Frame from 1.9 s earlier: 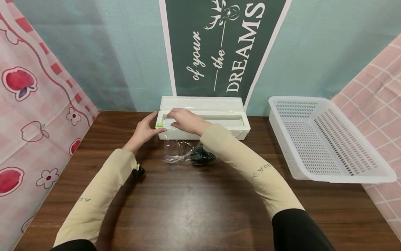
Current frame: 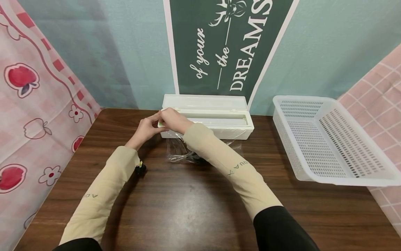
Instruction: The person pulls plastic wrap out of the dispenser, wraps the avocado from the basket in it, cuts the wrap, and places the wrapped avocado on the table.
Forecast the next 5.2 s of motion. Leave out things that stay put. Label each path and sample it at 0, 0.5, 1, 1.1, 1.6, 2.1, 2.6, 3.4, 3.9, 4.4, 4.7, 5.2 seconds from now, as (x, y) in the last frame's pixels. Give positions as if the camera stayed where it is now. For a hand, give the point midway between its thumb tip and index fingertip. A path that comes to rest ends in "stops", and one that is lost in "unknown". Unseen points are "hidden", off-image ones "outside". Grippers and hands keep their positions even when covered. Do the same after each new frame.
green sliding cutter: (162, 125) (161, 125) (163, 123) (163, 123) (165, 122) (167, 125) (168, 126) (175, 126) (177, 126) (181, 127) (182, 128) (186, 128)
right hand: (166, 123) (165, 123) (169, 123) (168, 122) (168, 121) (170, 123) (172, 126) (178, 124) (181, 124) (185, 126) (186, 126) (190, 126)

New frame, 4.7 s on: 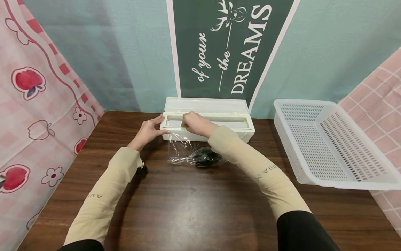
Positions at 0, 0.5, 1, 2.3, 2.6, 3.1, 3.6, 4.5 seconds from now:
green sliding cutter: (184, 128) (187, 128) (190, 128) (200, 127) (201, 127) (203, 127) (205, 126) (211, 127)
right hand: (188, 127) (191, 127) (194, 126) (204, 126) (206, 126) (207, 126) (209, 125) (215, 127)

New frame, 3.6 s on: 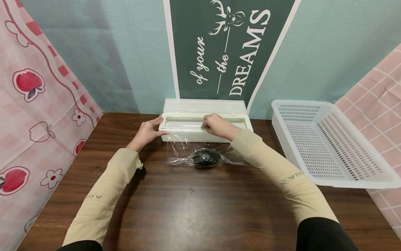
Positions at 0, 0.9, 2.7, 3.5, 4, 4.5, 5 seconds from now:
green sliding cutter: (204, 129) (209, 130) (224, 130) (229, 131) stops
right hand: (208, 128) (214, 129) (229, 131) (234, 131) stops

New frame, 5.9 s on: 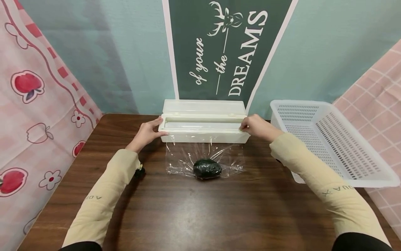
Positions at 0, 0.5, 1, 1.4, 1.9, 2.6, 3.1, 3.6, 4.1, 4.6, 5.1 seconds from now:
left hand: (167, 126) (168, 125) (168, 125) (168, 125) (168, 125) (169, 125) (169, 126) (171, 129) (172, 132) (171, 135) (169, 143)
right hand: (246, 130) (248, 129) (252, 130) (252, 130) (245, 131) (244, 132) (244, 131) (248, 132) (249, 133) (251, 137) (255, 146)

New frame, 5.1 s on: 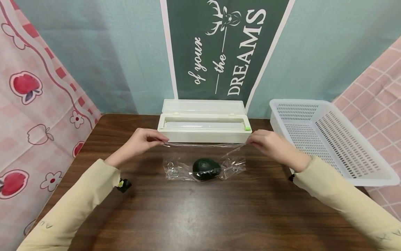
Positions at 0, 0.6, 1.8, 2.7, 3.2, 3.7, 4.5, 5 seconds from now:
clear plastic wrap sheet: (205, 161) (205, 165) (206, 169) stops
left hand: (168, 142) (166, 154) (168, 177) (171, 179) (175, 179) (176, 180) stops
right hand: (254, 144) (257, 155) (255, 176) (249, 178) (246, 178) stops

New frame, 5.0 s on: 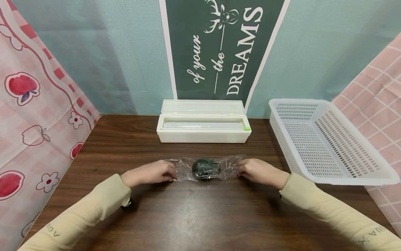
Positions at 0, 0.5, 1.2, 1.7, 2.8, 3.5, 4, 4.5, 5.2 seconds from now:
clear plastic wrap sheet: (206, 169) (205, 169) (198, 168) (199, 169) (197, 171) (198, 172) (198, 172) (198, 173) (198, 179)
left hand: (176, 181) (177, 174) (193, 159) (204, 161) (207, 162) (206, 163) (206, 163) (205, 164) (207, 173)
right hand: (245, 177) (243, 171) (223, 168) (216, 171) (215, 166) (221, 163) (218, 167) (214, 167) (217, 171)

